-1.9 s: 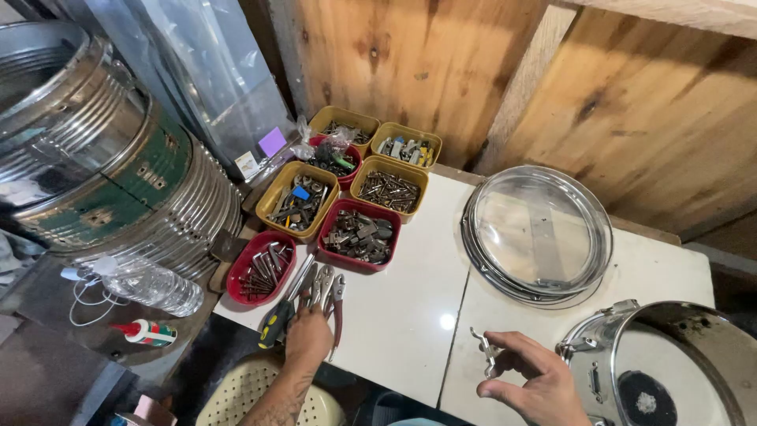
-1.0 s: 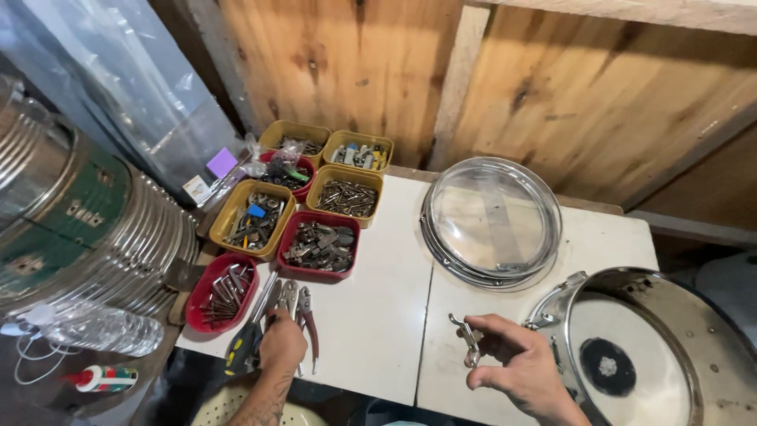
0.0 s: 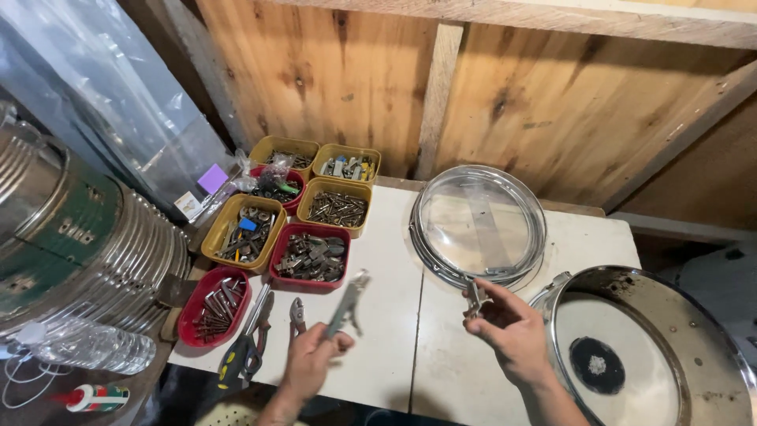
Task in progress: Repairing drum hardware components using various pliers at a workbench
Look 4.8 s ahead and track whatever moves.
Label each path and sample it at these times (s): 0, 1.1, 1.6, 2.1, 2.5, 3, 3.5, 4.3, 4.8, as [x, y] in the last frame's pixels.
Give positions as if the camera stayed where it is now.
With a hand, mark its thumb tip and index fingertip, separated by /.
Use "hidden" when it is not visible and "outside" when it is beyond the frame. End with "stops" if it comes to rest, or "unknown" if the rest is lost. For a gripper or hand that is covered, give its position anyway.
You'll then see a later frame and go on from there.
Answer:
small chrome drum bracket: [474, 299] [465, 260] [529, 260] [528, 262] [510, 307] [501, 312] [499, 314] [510, 298] [494, 268]
steel locking pliers: [344, 310] [444, 351] [481, 360] [486, 363] [460, 354] [453, 354] [452, 358] [450, 354] [467, 356]
left hand: [337, 340]/[348, 341] [439, 406]/[451, 318] outside/[500, 357] [476, 354]/[501, 375] [448, 419]/[477, 353] [443, 413]/[472, 356] [444, 415]/[470, 359] [432, 405]/[453, 379] [454, 380]/[453, 388]
right hand: [468, 326]/[477, 281] [473, 266]/[464, 246] [570, 277]/[523, 249] [566, 292]/[527, 254] [537, 349]/[507, 290] [509, 353]/[493, 293] [502, 354]/[490, 295] [513, 327]/[506, 281] [503, 282]/[495, 255]

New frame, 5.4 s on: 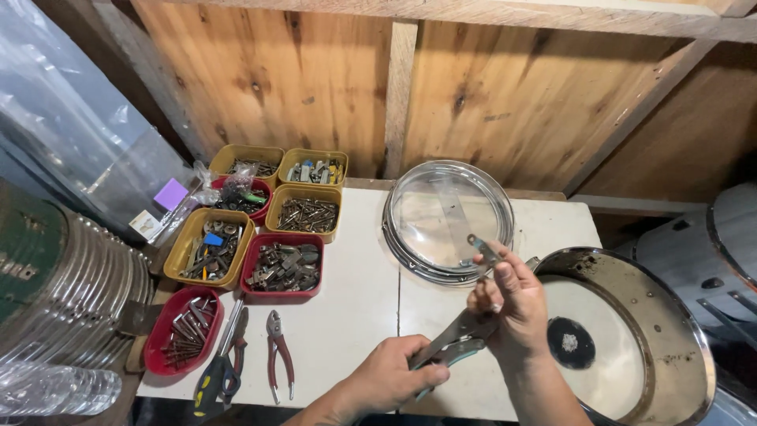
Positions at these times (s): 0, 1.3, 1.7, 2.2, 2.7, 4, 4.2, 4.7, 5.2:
small chrome drum bracket: [487, 253] [464, 299] [466, 307] [499, 274] [494, 278] [479, 292] [478, 294] [468, 315] [465, 323]
steel locking pliers: [453, 341] [463, 342] [466, 350] [490, 328] [488, 330] [439, 352] [400, 342] [389, 334] [383, 331]
left hand: [446, 369]/[431, 371] [462, 376]/[452, 381] [466, 386]/[452, 384] [438, 381]/[425, 379] [433, 382]/[422, 382] [444, 401]/[434, 388] [420, 390]/[414, 362] [411, 376]/[417, 354] [408, 372]/[409, 365]
right hand: [500, 263]/[487, 244] [507, 295]/[464, 288] [504, 295]/[472, 303] [543, 268]/[509, 274] [540, 271]/[504, 277] [483, 288]/[438, 292] [476, 319]/[465, 279] [466, 322]/[458, 304] [409, 392]/[415, 374]

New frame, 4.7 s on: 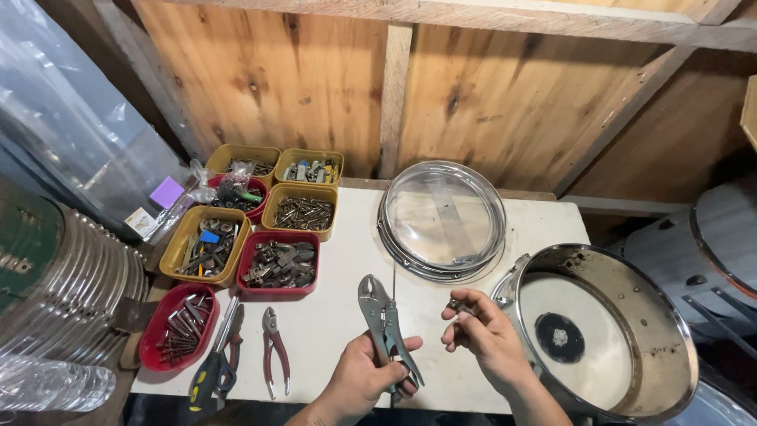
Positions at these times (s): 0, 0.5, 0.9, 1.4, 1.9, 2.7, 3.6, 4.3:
small chrome drum bracket: [461, 308] [459, 316] [457, 323] [455, 332] [467, 321] [473, 319] [460, 327] [459, 325]
steel locking pliers: [384, 327] [379, 324] [379, 317] [362, 299] [417, 358] [426, 356] [428, 364] [427, 362]
left hand: [407, 367]/[413, 346] [404, 363]/[405, 357] [388, 364]/[396, 339] [353, 340]/[386, 296] [420, 406]/[444, 349] [425, 402]/[449, 341] [411, 402]/[452, 370] [416, 401]/[446, 376]
right hand: [460, 314]/[452, 298] [405, 382]/[410, 365] [435, 360]/[432, 351] [449, 355]/[441, 301] [469, 343]/[455, 298] [480, 321]/[463, 298] [470, 333]/[448, 311] [466, 332]/[445, 312]

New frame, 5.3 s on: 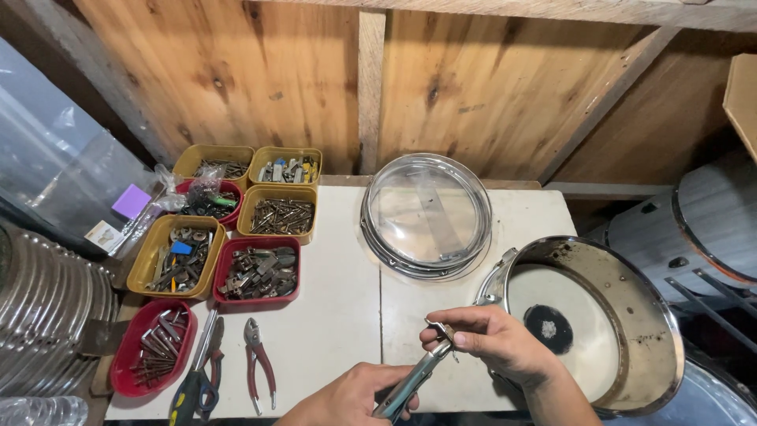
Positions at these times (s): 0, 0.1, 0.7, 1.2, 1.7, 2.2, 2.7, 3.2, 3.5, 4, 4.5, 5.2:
small chrome drum bracket: [445, 335] [444, 335] [428, 314] [372, 249] [368, 249] [358, 241] [354, 242] [357, 248] [357, 248] [383, 258] [388, 261] [396, 286]
steel locking pliers: [415, 379] [415, 379] [404, 358] [379, 301] [378, 301] [374, 293] [373, 296] [374, 300] [376, 301] [395, 309] [401, 309] [403, 330]
left hand: [410, 423]/[428, 398] [408, 423]/[431, 394] [395, 399]/[416, 370] [392, 325]/[394, 300] [387, 324]/[389, 299] [390, 309]/[391, 307] [390, 307]/[391, 292] [391, 313]/[391, 295] [394, 308]/[394, 297] [412, 322]/[412, 309] [417, 318]/[415, 314] [404, 323]/[402, 347]
right hand: [453, 340]/[430, 319] [453, 340]/[429, 318] [455, 319]/[434, 283] [386, 384]/[376, 398] [376, 386]/[396, 389] [387, 367]/[411, 385] [396, 374]/[378, 398] [384, 379]/[402, 398] [385, 381]/[401, 380] [392, 389]/[412, 376] [394, 385]/[420, 390] [382, 386]/[391, 343]

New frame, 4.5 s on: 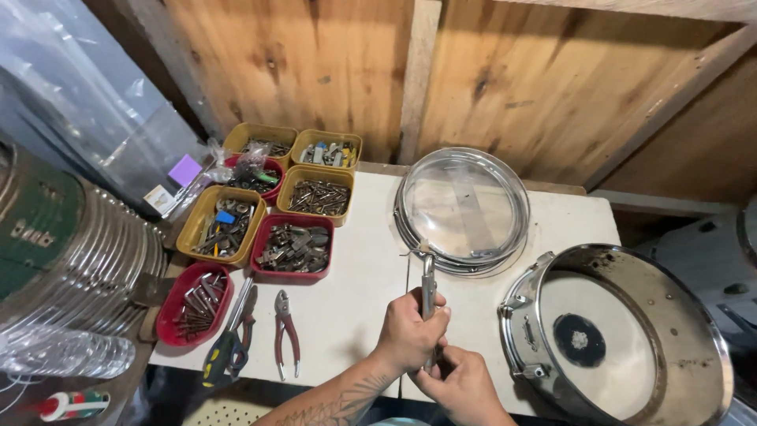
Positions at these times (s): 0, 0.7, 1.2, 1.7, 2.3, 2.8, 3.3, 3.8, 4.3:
small chrome drum bracket: [421, 250] [425, 275] [430, 289] [422, 294] [421, 322] [423, 310] [432, 294] [432, 302] [408, 329]
steel locking pliers: [428, 298] [428, 319] [447, 325] [440, 329] [447, 342] [450, 341] [448, 340] [453, 343] [441, 347]
red-handled slip-joint pliers: [284, 323] [284, 323] [284, 323] [284, 323] [282, 320] [285, 317] [284, 321] [304, 309] [338, 313]
left hand: [445, 308]/[443, 304] [431, 312]/[426, 336] [320, 323]/[314, 318] [292, 346]/[270, 337] [298, 348]/[277, 337] [307, 341]/[284, 328] [293, 347]/[274, 335] [317, 331]/[318, 334] [325, 340]/[345, 331]
right hand: [414, 372]/[440, 381] [402, 371]/[415, 331] [447, 355]/[434, 339] [434, 344]/[428, 346] [445, 354]/[440, 343] [441, 352]/[442, 353] [441, 354]/[426, 347] [443, 365]/[437, 361] [460, 369]/[444, 347]

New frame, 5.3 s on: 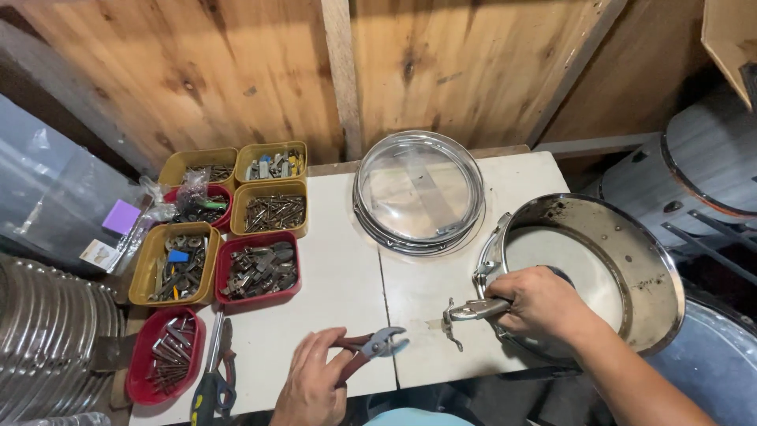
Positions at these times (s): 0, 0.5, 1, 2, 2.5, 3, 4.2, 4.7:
small chrome drum bracket: [450, 323] [441, 336] [438, 337] [427, 336] [425, 338] [422, 341] [413, 309] [413, 309]
steel locking pliers: [483, 310] [477, 321] [474, 324] [461, 329] [460, 335] [457, 336] [448, 307] [448, 308]
red-handled slip-joint pliers: [360, 351] [378, 349] [385, 335] [378, 333] [379, 336] [383, 337] [373, 318] [372, 319]
left hand: [329, 386]/[349, 357] [347, 340]/[358, 323] [340, 338]/[369, 303] [333, 336]/[364, 309] [336, 334]/[355, 332] [346, 337]/[371, 316] [337, 340]/[349, 300] [340, 347]/[350, 309]
right hand: [494, 309]/[500, 309] [480, 334]/[504, 329] [472, 344]/[500, 342] [456, 351]/[492, 344] [462, 361]/[486, 348] [462, 362]/[485, 351] [475, 300]/[476, 299] [481, 297]/[477, 296]

